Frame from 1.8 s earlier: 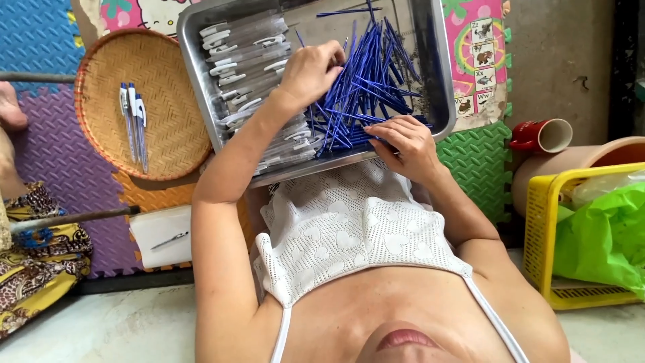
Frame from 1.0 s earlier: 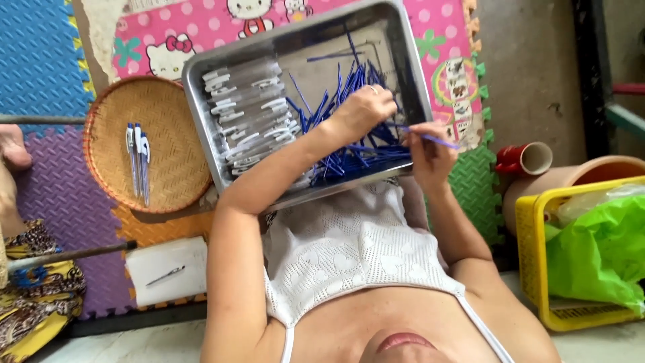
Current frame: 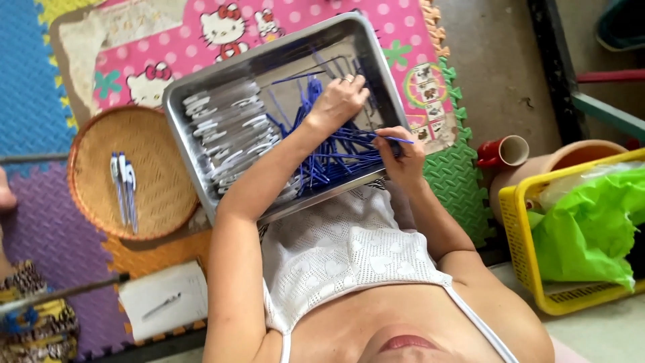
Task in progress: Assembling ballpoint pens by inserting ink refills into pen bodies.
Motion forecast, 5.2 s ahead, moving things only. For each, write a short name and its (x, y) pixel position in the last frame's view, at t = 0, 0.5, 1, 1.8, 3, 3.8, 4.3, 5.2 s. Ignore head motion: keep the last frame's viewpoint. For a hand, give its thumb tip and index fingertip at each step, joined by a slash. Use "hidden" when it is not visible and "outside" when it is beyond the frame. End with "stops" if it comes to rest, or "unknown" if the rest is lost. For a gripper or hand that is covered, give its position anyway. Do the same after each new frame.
thin blue ink refill: (388, 138) (386, 138) (410, 130) (379, 146) (362, 149) (351, 154) (357, 151) hidden
clear pen barrel with white clip: hidden hidden hidden hidden hidden (257, 152) (295, 192) (275, 193)
small metal spring: hidden hidden (336, 99) (343, 146) hidden hidden hidden hidden
left hand: (359, 90)/(359, 91) (340, 89)/(347, 91) (332, 108)/(333, 97) (338, 152)/(333, 139) (250, 153)/(256, 149) (247, 155)/(244, 147) (284, 197)/(290, 191) (288, 209)/(291, 202)
right hand: (378, 137)/(376, 133) (379, 138)/(375, 133) (387, 132)/(382, 128) (353, 148)/(356, 143) (375, 143)/(362, 144) (363, 154)/(351, 152) (366, 148)/(354, 153) (359, 112)/(356, 105)

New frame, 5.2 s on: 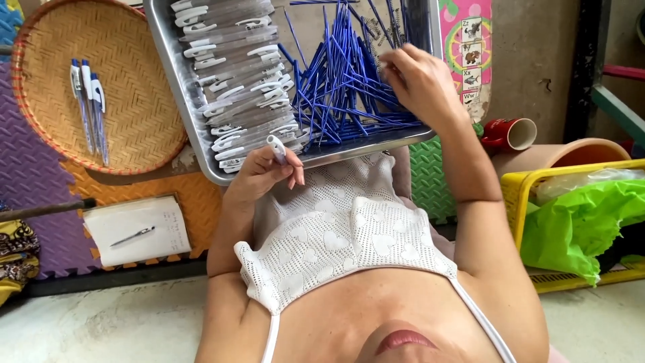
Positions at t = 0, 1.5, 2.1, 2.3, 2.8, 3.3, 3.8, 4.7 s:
clear pen barrel with white clip: (277, 151) (300, 106) (340, 119) (349, 126) (356, 135) (356, 145) (349, 149) (333, 161)
blue pen plunger: hidden (343, 109) (410, 84) (410, 85) (400, 86) (386, 100) (381, 100) (370, 101)
left hand: (290, 171)/(295, 164) (337, 113)/(331, 93) (334, 135)/(345, 116) (339, 142)/(352, 123) (344, 146)/(357, 128) (344, 153)/(362, 136) (341, 156)/(358, 142) (330, 156)/(361, 152)
right hand: (386, 66)/(384, 56) (351, 115)/(340, 103) (428, 90)/(422, 71) (430, 88)/(424, 72) (402, 88)/(402, 72) (377, 112)/(374, 110) (393, 115)/(373, 107) (373, 100)/(370, 92)

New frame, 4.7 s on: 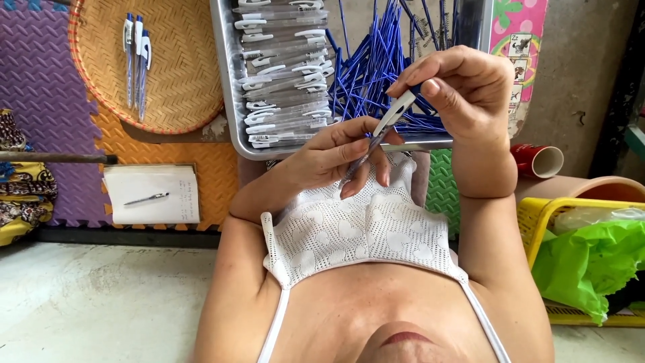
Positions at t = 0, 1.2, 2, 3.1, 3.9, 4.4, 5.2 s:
clear pen barrel with white clip: (377, 136) (392, 120) (385, 134) (146, 56) (149, 62) stops
blue pen plunger: (416, 89) (409, 101) (410, 118) (151, 27) hidden hidden hidden
left hand: (363, 138)/(394, 140) (368, 142)/(386, 119) (366, 148)/(382, 124) (149, 68)/(135, 55) (216, 68)/(204, 43) (259, 104)/(265, 79) (361, 59)/(374, 46)
right hand: (421, 87)/(419, 78) (372, 133)/(389, 77) (411, 134)/(379, 111) (395, 115)/(403, 79) (397, 110)/(389, 94) (468, 104)/(474, 83) (478, 87)/(504, 59)

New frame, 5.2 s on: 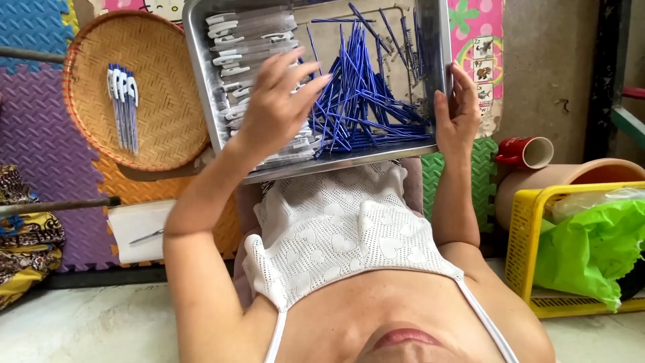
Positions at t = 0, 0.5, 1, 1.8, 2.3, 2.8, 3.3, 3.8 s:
thin blue ink refill: hidden hidden hidden (384, 27) (406, 32) (405, 42) (394, 25) (399, 107)
small metal spring: hidden hidden hidden (362, 4) (369, 28) (383, 47) (307, 43) (329, 101)
left hand: (320, 87)/(328, 75) (386, 55)/(389, 39) (389, 45)/(393, 38) (359, 5)/outside (367, 32)/(372, 28) (380, 47)/(381, 45) (302, 52)/(299, 38) (317, 101)/(315, 86)
right hand: (436, 96)/(454, 68) (433, 90)/(460, 57) (501, 58)/(636, 47) (390, 34)/(392, 14) (412, 31)/(407, 18) (391, 58)/(389, 43) (395, 28)/(389, 18) (406, 114)/(413, 107)

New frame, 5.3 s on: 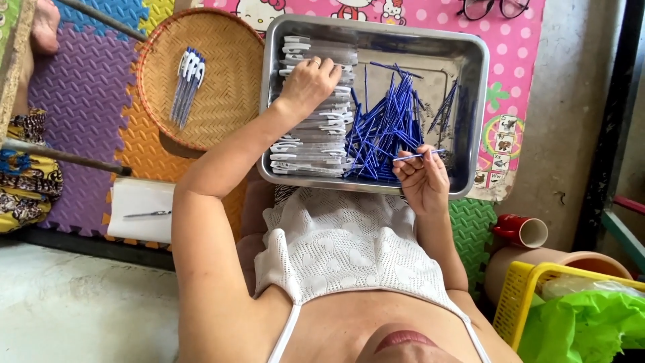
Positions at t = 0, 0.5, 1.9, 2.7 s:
thin blue ink refill: (418, 155) (416, 156) (427, 169) (430, 181)
clear pen barrel with white clip: (317, 69) (321, 65) (387, 184) (373, 187)
left hand: (318, 68)/(330, 62) (320, 65)/(321, 68) (346, 193)/(367, 191) (370, 196)/(384, 181)
right hand: (431, 155)/(421, 151) (432, 155)/(421, 151) (443, 165)/(435, 156) (444, 179)/(433, 169)

